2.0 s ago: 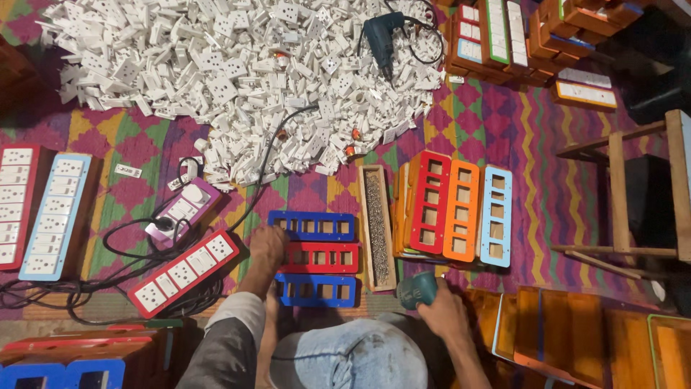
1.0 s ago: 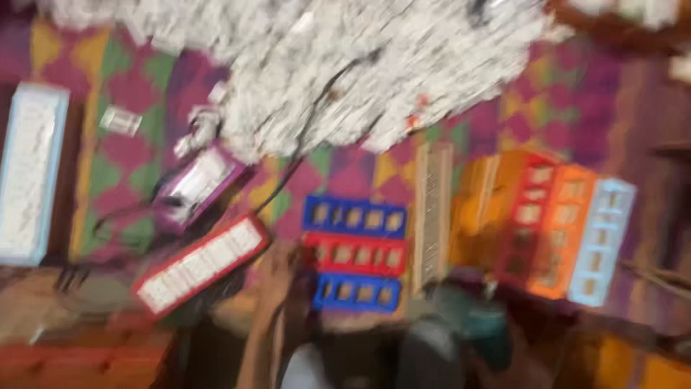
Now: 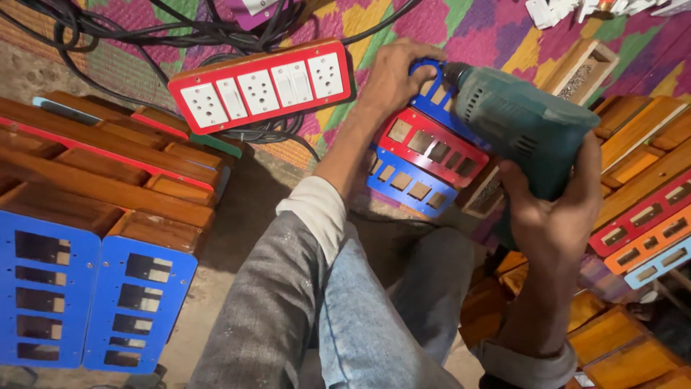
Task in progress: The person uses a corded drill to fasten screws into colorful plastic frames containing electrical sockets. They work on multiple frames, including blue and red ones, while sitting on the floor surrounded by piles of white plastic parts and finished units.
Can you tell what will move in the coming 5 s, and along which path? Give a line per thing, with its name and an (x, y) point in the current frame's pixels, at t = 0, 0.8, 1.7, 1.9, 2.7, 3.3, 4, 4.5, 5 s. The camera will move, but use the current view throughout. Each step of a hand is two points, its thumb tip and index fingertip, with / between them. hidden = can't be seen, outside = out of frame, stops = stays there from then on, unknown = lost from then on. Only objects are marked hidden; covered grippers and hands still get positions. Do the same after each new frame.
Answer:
teal corded drill: (523, 124) (520, 113) (526, 99) (530, 104) (520, 280) (530, 303) (518, 293) (518, 297) (510, 294)
blue-faced wooden socket frame: (445, 103) (443, 105) (450, 98) (450, 99) (470, 128) stops
red-faced wooden socket frame: (434, 149) (434, 149) (434, 149) (434, 149) (434, 149) (434, 149) (434, 149) (430, 150) (435, 172)
blue-faced wooden socket frame: (410, 184) (410, 184) (410, 184) (410, 184) (410, 184) (410, 184) (410, 184) (408, 184) (418, 206)
left hand: (433, 72)/(441, 53) (432, 74)/(439, 55) (435, 68)/(439, 53) (437, 72)/(439, 54) (481, 98)/(479, 101) (525, 145)/(539, 143) (397, 210)/(447, 175) (399, 183)/(441, 158) (407, 213)/(445, 175)
right hand: (505, 162)/(560, 122) (508, 147)/(554, 103) (522, 143)/(590, 93) (527, 152)/(585, 113) (515, 293)/(540, 288) (521, 318)/(541, 309) (508, 303)/(534, 298) (510, 308)/(535, 304) (501, 303)/(528, 298)

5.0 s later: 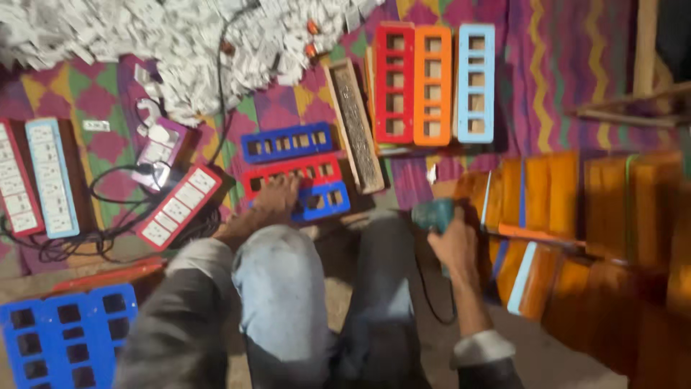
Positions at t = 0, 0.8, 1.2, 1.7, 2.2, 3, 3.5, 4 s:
red-faced wooden socket frame: (292, 175) (444, 17) (442, 26) (447, 27) (447, 31) (444, 32) (443, 32) hidden
blue-faced wooden socket frame: (308, 203) (446, 61) (448, 68) (447, 70) (445, 73) (445, 74) stops
left hand: (301, 211)/(298, 173) (422, 97)/(448, 17) (427, 100)/(449, 26) (425, 96)/(459, 28) (427, 103)/(456, 34) stops

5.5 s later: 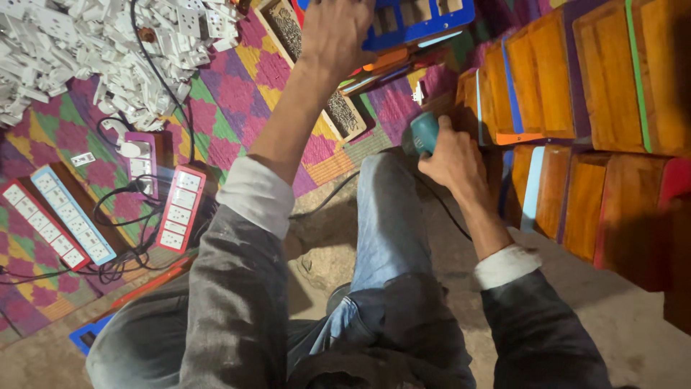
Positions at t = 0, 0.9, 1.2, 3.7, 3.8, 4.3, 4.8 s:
teal corded drill: (424, 133) (416, 127) hidden hidden (424, 106) (429, 113) (425, 123)
blue-faced wooden socket frame: (402, 17) hidden hidden (362, 3) stops
bunch of three blue socket frames: (92, 335) (92, 335) (92, 335) (131, 342) (132, 341) (159, 283) (247, 118)
left hand: (375, 56)/outside (99, 333)/(28, 322) (143, 380)/outside (197, 313)/(142, 312) (198, 313)/(143, 311) (197, 290)/(161, 273) (272, 159)/(243, 101)
right hand: (426, 154)/(443, 126) (420, 161)/(431, 144) (426, 167)/(432, 156) unknown

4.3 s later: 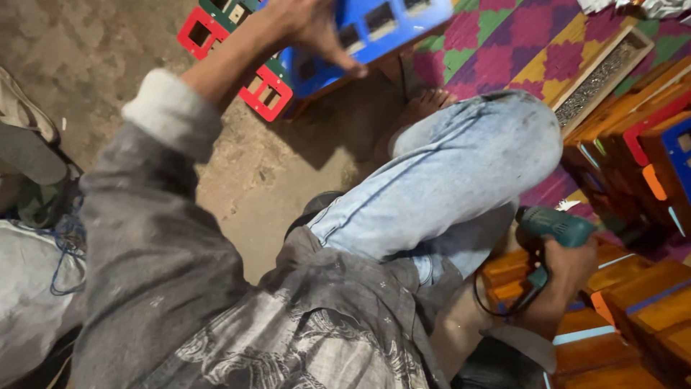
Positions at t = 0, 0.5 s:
bunch of three blue socket frames: (362, 30) (501, 64)
left hand: (353, 73)/(341, 17) (470, 97)/(521, 48)

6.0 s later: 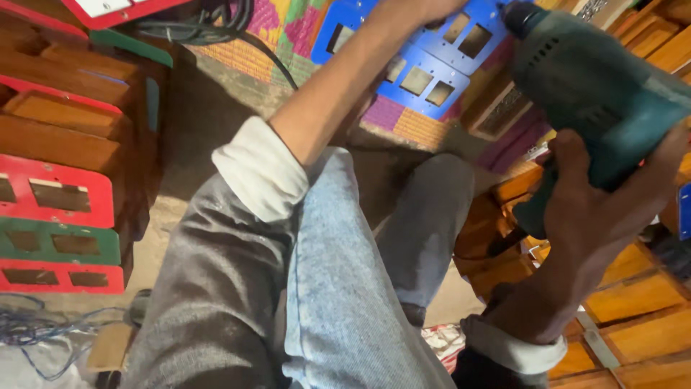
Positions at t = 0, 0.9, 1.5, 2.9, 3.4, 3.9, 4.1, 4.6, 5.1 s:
teal corded drill: (594, 97) (597, 96) (603, 106) (597, 115) (529, 159) (526, 151) (526, 146) (530, 160) (519, 163)
right hand: (564, 153)/(661, 121) (563, 164)/(659, 131) (575, 167)/(671, 147) (572, 183)/(675, 160) (508, 202)/(590, 199) (505, 193)/(578, 180) (502, 185)/(576, 172) (510, 201)/(589, 197) (500, 197)/(560, 178)

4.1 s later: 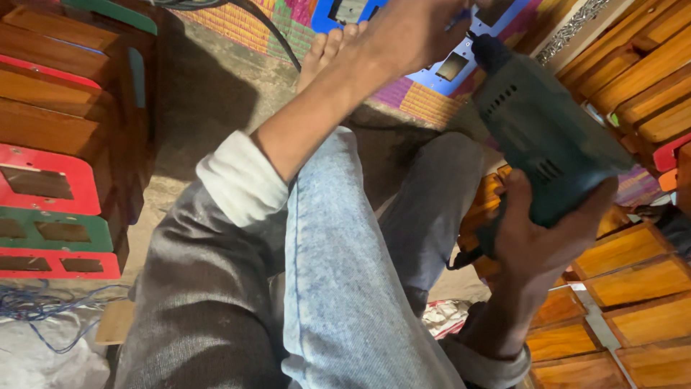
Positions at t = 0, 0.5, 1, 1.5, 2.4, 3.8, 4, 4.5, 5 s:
teal corded drill: (545, 132) (546, 145) (535, 150) (538, 142) (532, 175) (486, 174) (491, 174) (485, 174) (483, 178)
left hand: (469, 19)/(463, 14) (476, 21)/(478, 21) (481, 2)/outside (457, 36)/(473, 19) (467, 49)/(465, 46) (451, 29)/(446, 35) (442, 36)/(443, 40) (424, 53)/(419, 46) (437, 106)/(444, 100)
right hand: (517, 174)/(598, 160) (522, 189)/(608, 186) (513, 186)/(579, 166) (513, 178)/(580, 161) (506, 209)/(570, 197) (465, 211)/(511, 197) (469, 206)/(518, 195) (460, 211)/(506, 196) (459, 196)/(507, 175)

